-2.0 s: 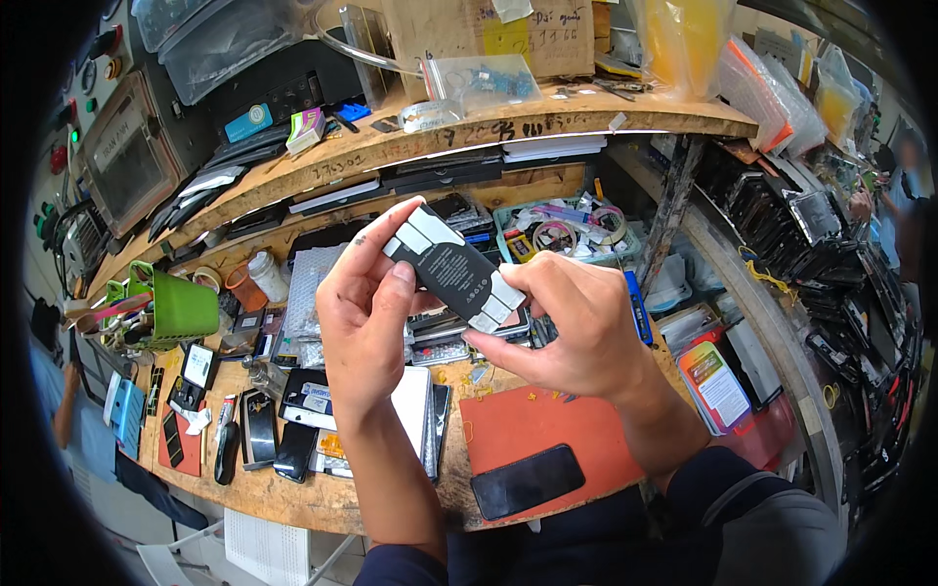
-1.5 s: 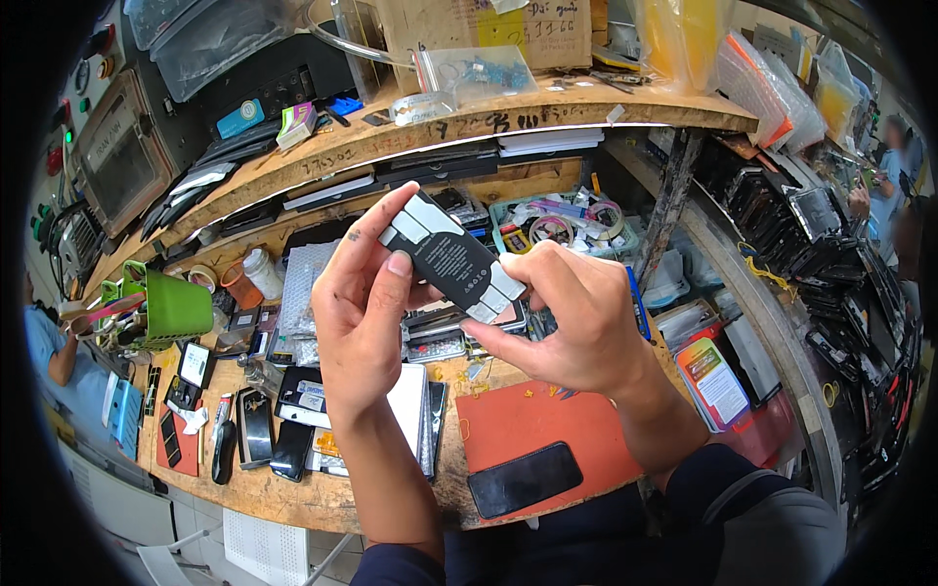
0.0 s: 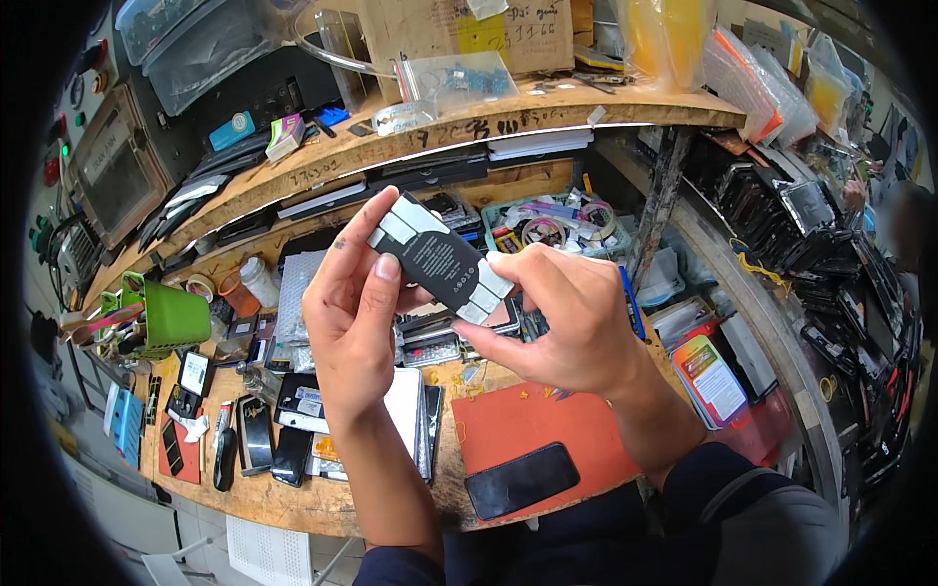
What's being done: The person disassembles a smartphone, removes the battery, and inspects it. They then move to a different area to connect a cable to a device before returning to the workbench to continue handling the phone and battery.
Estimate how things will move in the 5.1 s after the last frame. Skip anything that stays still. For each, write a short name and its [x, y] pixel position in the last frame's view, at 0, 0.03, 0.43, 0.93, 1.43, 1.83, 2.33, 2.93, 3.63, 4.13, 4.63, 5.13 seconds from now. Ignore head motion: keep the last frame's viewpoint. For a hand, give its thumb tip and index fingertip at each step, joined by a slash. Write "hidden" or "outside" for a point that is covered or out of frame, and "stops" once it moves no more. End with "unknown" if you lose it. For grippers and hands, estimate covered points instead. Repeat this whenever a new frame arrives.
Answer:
black phone battery: [440, 259] [440, 258] [439, 253] [444, 244] [437, 244] [443, 244] [441, 246] [427, 239] [440, 239] [456, 225] [446, 235] [446, 235]
left hand: [391, 250]/[383, 192] [391, 252]/[382, 194] [392, 240]/[384, 184] [370, 239]/[377, 181] [393, 236]/[376, 195] [399, 236]/[384, 195] [400, 238]/[382, 196] [374, 232]/[364, 200] [392, 231]/[379, 193] [468, 274]/[394, 177] [447, 272]/[382, 207] [448, 268]/[384, 204]
right hand: [472, 327]/[497, 268] [472, 327]/[496, 268] [464, 321]/[495, 266] [476, 315]/[475, 287] [488, 262]/[465, 302] [481, 301]/[471, 302] [475, 314]/[474, 298] [454, 308]/[483, 253] [463, 307]/[494, 261] [477, 291]/[507, 249] [479, 299]/[503, 255] [478, 299]/[502, 254]

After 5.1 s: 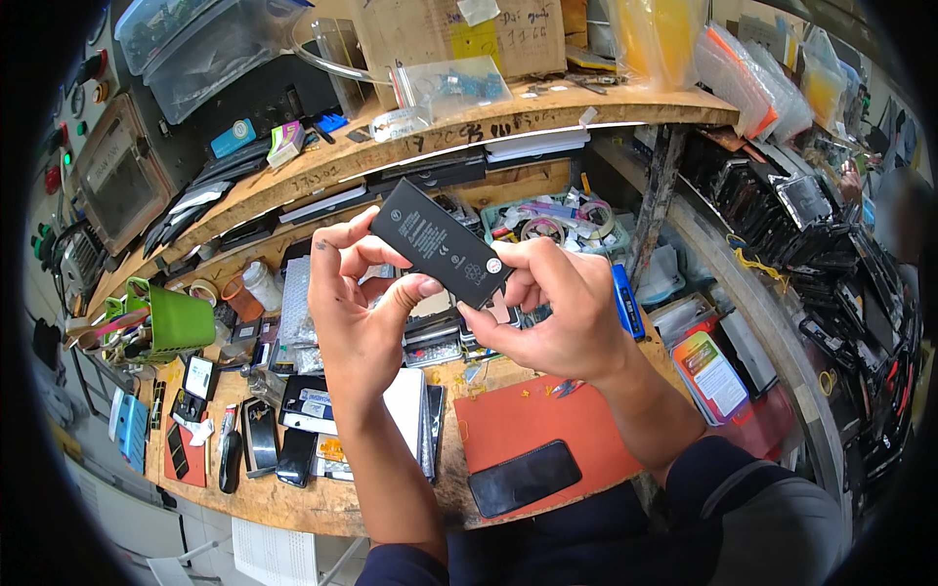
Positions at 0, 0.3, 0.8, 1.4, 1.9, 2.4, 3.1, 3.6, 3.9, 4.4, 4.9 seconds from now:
black phone battery: [441, 245] [445, 245] [422, 264] [434, 253] [429, 253] [432, 265] [698, 324] hidden hidden hidden hidden
small brass screwdriver: [603, 392] [603, 392] [603, 392] [603, 392] [603, 392] [603, 392] [603, 392] [603, 392] [650, 417] [617, 366] [616, 357]
left hand: [443, 277]/[380, 215] [440, 273]/[387, 212] [421, 248]/[392, 222] [355, 242]/[382, 213] [346, 240]/[371, 216] [337, 247]/[365, 232] [247, 262]/[280, 246] [348, 377]/[360, 350] [496, 499]/[474, 463] [525, 502]/[491, 446] [526, 499]/[493, 444]
right hand: [473, 306]/[496, 262] [469, 312]/[496, 262] [463, 318]/[482, 279] [474, 309]/[485, 253] [478, 302]/[482, 238] [476, 332]/[491, 254] [696, 379]/[737, 337] [740, 388]/[758, 368] [642, 431]/[644, 417] [618, 406]/[617, 397] [623, 371]/[623, 355]

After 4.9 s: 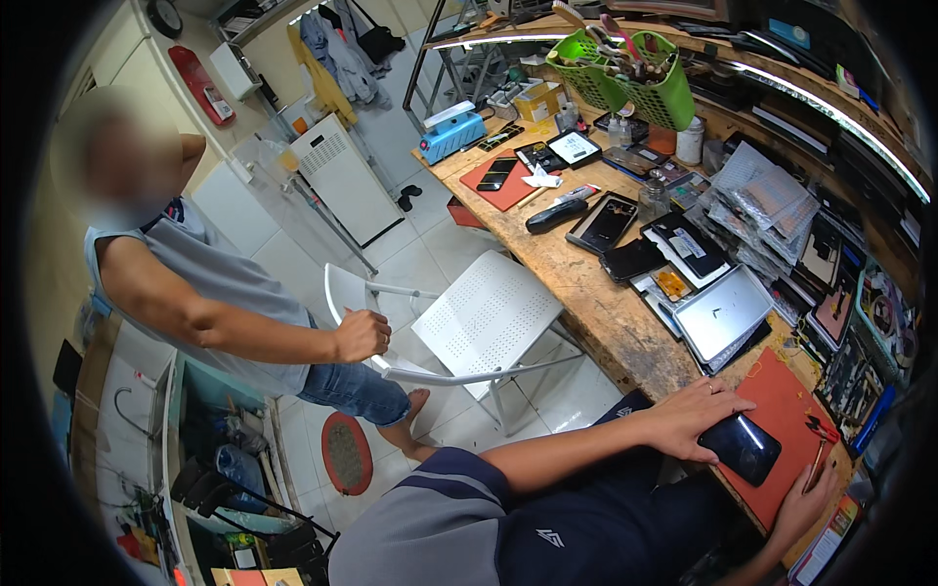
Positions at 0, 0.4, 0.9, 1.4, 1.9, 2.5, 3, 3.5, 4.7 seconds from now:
right hand: [819, 470]/[829, 461] [821, 474]/[831, 464] [816, 479]/[826, 464] [804, 479]/[810, 467] stops

